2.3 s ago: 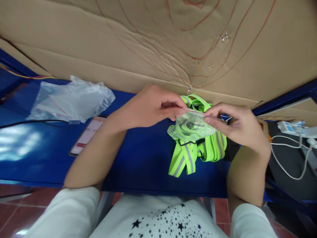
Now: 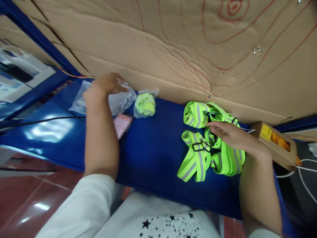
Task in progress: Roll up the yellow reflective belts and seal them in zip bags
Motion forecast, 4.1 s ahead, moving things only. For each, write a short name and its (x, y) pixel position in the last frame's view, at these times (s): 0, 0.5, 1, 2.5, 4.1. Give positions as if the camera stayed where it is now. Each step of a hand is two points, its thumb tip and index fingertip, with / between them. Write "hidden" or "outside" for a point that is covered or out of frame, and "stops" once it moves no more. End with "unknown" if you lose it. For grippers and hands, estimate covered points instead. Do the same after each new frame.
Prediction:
yellow reflective belt: (195, 156) (195, 156) (190, 151) (181, 150) (176, 132)
right hand: (211, 131)/(204, 126) (206, 145)/(198, 136) (193, 165)/(190, 150) (184, 183)/(183, 178) (197, 165)/(193, 160)

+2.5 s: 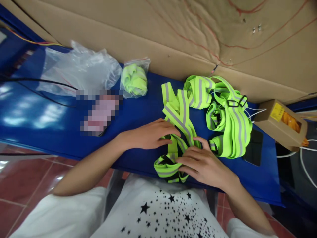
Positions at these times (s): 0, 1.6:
yellow reflective belt: (177, 134) (171, 115)
left hand: (173, 142)/(181, 138) (182, 140)/(187, 127)
right hand: (181, 168)/(179, 163) (196, 151)/(191, 145)

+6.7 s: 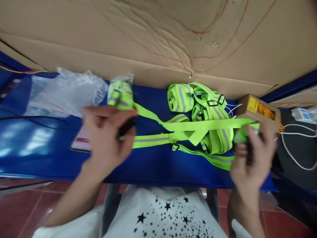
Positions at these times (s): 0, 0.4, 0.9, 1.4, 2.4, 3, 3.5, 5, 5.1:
yellow reflective belt: (178, 131) (172, 136) (171, 137) (170, 138) (180, 138) (172, 139) (170, 143) (171, 141) (172, 140)
left hand: (144, 131)/(147, 121) (169, 144)/(178, 128) (169, 143)/(176, 127) (170, 145)/(179, 129) (189, 144)/(191, 132) (184, 141)/(187, 135) (186, 151)/(190, 137) (186, 152)/(189, 143) (185, 158)/(187, 146)
right hand: (228, 148)/(233, 127) (193, 146)/(194, 124) (189, 145)/(197, 123) (180, 154)/(188, 127) (198, 129)/(190, 128) (182, 133)/(179, 140) (175, 147)/(178, 117) (168, 124)/(181, 132) (169, 124)/(181, 131)

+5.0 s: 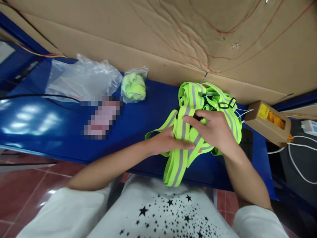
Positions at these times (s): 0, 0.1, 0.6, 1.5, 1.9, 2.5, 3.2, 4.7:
yellow reflective belt: (183, 137) (184, 135) (180, 133) (183, 134) (196, 131) (186, 139) (195, 135) (194, 121)
left hand: (198, 149)/(199, 140) (196, 154)/(198, 144) (192, 149)/(192, 146) (194, 156)/(201, 160) (196, 156)/(196, 167) (191, 168)/(188, 174) (194, 163)/(202, 163) (190, 149)/(194, 122)
right hand: (183, 120)/(193, 129) (184, 119)/(193, 128) (177, 139)/(176, 116) (176, 139)/(175, 120) (192, 122)/(194, 120) (178, 164)/(175, 121) (195, 117)/(191, 124) (192, 126)/(187, 104)

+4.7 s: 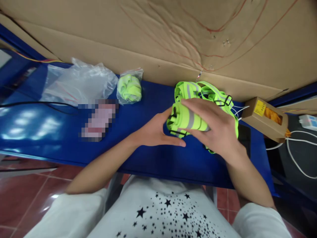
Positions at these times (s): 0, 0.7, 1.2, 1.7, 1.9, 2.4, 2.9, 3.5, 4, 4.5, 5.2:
yellow reflective belt: (187, 120) (187, 115) (194, 120) (189, 128) (185, 129) (179, 124) (181, 122) (181, 116) (178, 125) (183, 141) (175, 141)
left hand: (185, 147)/(189, 121) (194, 143)/(191, 129) (192, 144)/(189, 144) (189, 148)/(190, 152) (188, 147)/(190, 151) (187, 139)/(191, 138) (188, 139)/(185, 144) (185, 129)/(179, 137) (184, 151)/(156, 85) (179, 160)/(193, 148) (179, 135)/(177, 132)
right hand: (185, 124)/(179, 102) (181, 121)/(181, 98) (188, 115)/(191, 104) (190, 104)/(183, 115) (182, 108)/(181, 108) (171, 130)/(174, 107) (178, 141)/(172, 111) (175, 121)/(177, 109) (185, 123)/(172, 117) (184, 133)/(179, 135) (176, 143)/(179, 123)

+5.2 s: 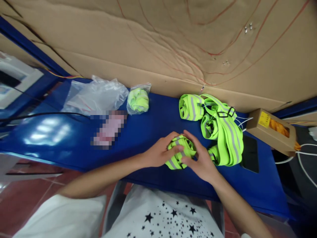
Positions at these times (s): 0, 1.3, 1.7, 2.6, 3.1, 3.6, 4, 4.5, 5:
yellow reflective belt: (180, 151) (202, 142) (222, 132) (197, 143) (198, 141) (196, 143) (193, 143) (192, 144) (187, 150)
clear zip bag: hidden (137, 108) (171, 135) (160, 141) (162, 143) (160, 143) (159, 143) (163, 138) (180, 151)
left hand: (184, 146)/(182, 142) (128, 114)/(128, 101) (176, 166)/(200, 144) (191, 157)/(203, 133) (197, 159)/(197, 124) (197, 161)/(196, 124) (194, 151)/(201, 129) (192, 155)/(201, 126) (192, 163)/(193, 143)
right hand: (181, 154)/(184, 133) (199, 141)/(204, 135) (215, 131)/(225, 127) (192, 142)/(198, 134) (192, 140)/(200, 133) (190, 143)/(196, 136) (188, 150)/(191, 134) (191, 148)/(189, 140) (195, 157)/(188, 148)

